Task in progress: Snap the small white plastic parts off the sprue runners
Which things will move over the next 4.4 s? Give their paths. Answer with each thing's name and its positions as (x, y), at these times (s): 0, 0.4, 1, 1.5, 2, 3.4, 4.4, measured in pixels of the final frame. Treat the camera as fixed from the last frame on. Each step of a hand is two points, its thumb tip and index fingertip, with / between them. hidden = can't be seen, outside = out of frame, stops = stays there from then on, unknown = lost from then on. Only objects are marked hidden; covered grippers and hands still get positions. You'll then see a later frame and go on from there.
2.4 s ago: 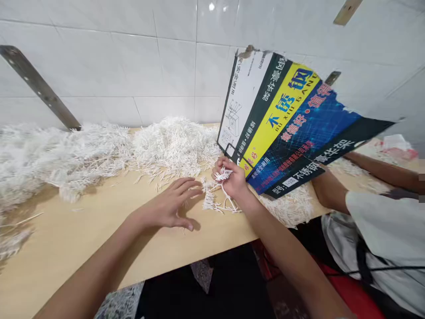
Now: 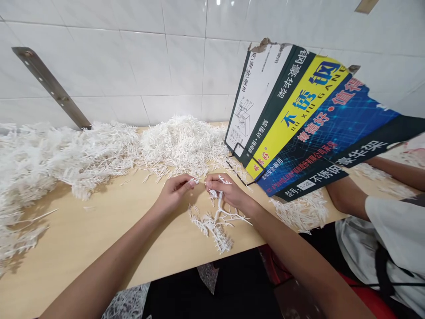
white branched plastic sprue runner: (218, 213) (215, 212) (212, 210) (214, 211) (214, 208) (221, 200) (215, 212)
left hand: (195, 182)/(195, 190) (191, 178)/(194, 174) (206, 191)/(200, 200) (208, 191)/(205, 200) (202, 188)/(205, 193) (198, 190)/(187, 201) (195, 183)/(189, 195)
right hand: (206, 185)/(208, 190) (201, 182)/(203, 181) (202, 181)/(203, 183) (204, 179)/(205, 183) (204, 181)/(209, 189) (223, 168)/(227, 174) (213, 183)/(215, 191)

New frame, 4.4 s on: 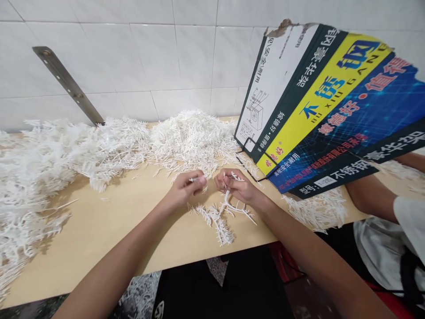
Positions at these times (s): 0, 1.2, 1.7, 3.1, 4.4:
white branched plastic sprue runner: (225, 207) (235, 191) (218, 189) (229, 208) (223, 191)
left hand: (206, 179)/(199, 190) (212, 198)/(217, 200) (211, 184)/(212, 182) (214, 199)/(207, 208) (212, 184)/(212, 186)
right hand: (223, 178)/(225, 187) (237, 162)/(233, 166) (211, 183)/(212, 180) (217, 199)/(221, 204) (213, 178)/(216, 182)

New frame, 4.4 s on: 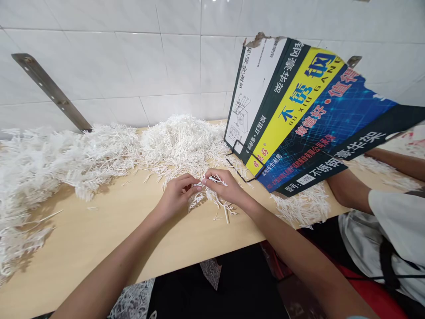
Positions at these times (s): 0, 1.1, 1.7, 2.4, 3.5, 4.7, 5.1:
white branched plastic sprue runner: (212, 193) (246, 191) (226, 204) (240, 190) (215, 244) (217, 257) (219, 261)
left hand: (202, 186)/(202, 188) (178, 170)/(176, 181) (196, 191)/(190, 202) (169, 161)/(169, 166) (201, 233)/(205, 226) (208, 228)/(210, 228) (210, 236)/(210, 249)
right hand: (202, 180)/(206, 184) (228, 171)/(234, 180) (210, 186)/(216, 193) (235, 161)/(231, 168) (233, 218)/(232, 217) (210, 219)/(214, 232) (214, 214)/(216, 221)

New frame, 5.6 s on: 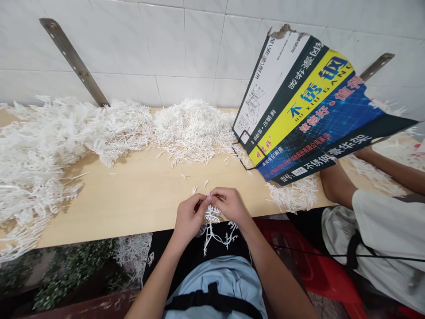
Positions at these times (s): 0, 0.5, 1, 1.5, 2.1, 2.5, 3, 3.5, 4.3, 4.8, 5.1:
white branched plastic sprue runner: (213, 224) (214, 218) (205, 220) (207, 220) (209, 222) (212, 223) (205, 220) (205, 224) (206, 212) (205, 219) (205, 224)
left hand: (210, 199)/(211, 205) (205, 202)/(204, 209) (201, 198)/(197, 192) (205, 199)/(206, 198) (204, 199)/(205, 197) (208, 202)/(211, 206) (201, 197)/(203, 199) (196, 199)/(199, 201) (203, 194)/(198, 190) (204, 198)/(200, 187) (206, 200)/(209, 192)

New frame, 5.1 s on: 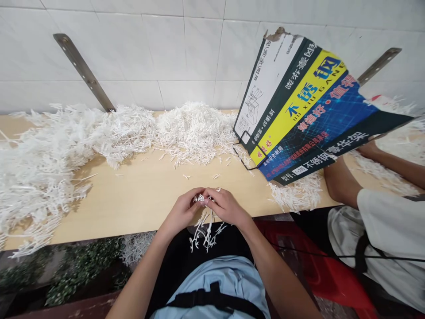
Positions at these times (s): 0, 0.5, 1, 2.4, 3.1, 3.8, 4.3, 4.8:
white branched plastic sprue runner: (207, 222) (205, 221) (205, 226) (209, 230) (212, 227) (208, 217) (210, 228) (210, 214)
left hand: (207, 200)/(210, 192) (194, 204)/(203, 204) (203, 208)/(201, 209) (203, 207)/(202, 206) (176, 189)/(179, 196) (203, 198)/(202, 207) (205, 206)/(196, 216) (196, 189)/(199, 180)
right hand: (205, 199)/(204, 202) (205, 199)/(204, 204) (204, 203)/(200, 201) (205, 206)/(205, 209) (206, 205)/(213, 212) (205, 196)/(206, 203) (204, 210)/(211, 214) (206, 194)/(210, 199)

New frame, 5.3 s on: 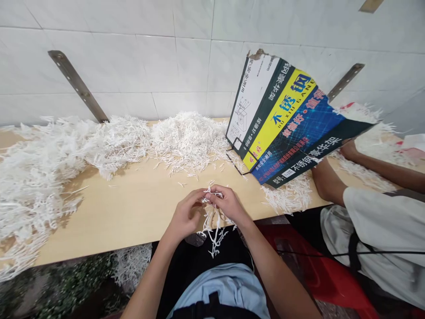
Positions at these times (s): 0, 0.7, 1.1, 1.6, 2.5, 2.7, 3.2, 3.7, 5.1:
white branched plastic sprue runner: (214, 220) (208, 217) (206, 222) (208, 222) (214, 219) (215, 215) (211, 214) (220, 209) hidden
left hand: (201, 208)/(208, 193) (203, 197)/(205, 196) (207, 201)/(209, 212) (206, 204)/(203, 215) (201, 203)/(198, 217) (197, 193)/(198, 204) (205, 196)/(202, 207) (197, 189)/(197, 181) (189, 197)/(168, 178)
right hand: (205, 195)/(208, 198) (205, 192)/(206, 197) (203, 195)/(207, 199) (201, 198)/(201, 203) (216, 179)/(215, 188) (215, 181)/(214, 189) (210, 185)/(212, 194) (226, 177)/(223, 184) unknown

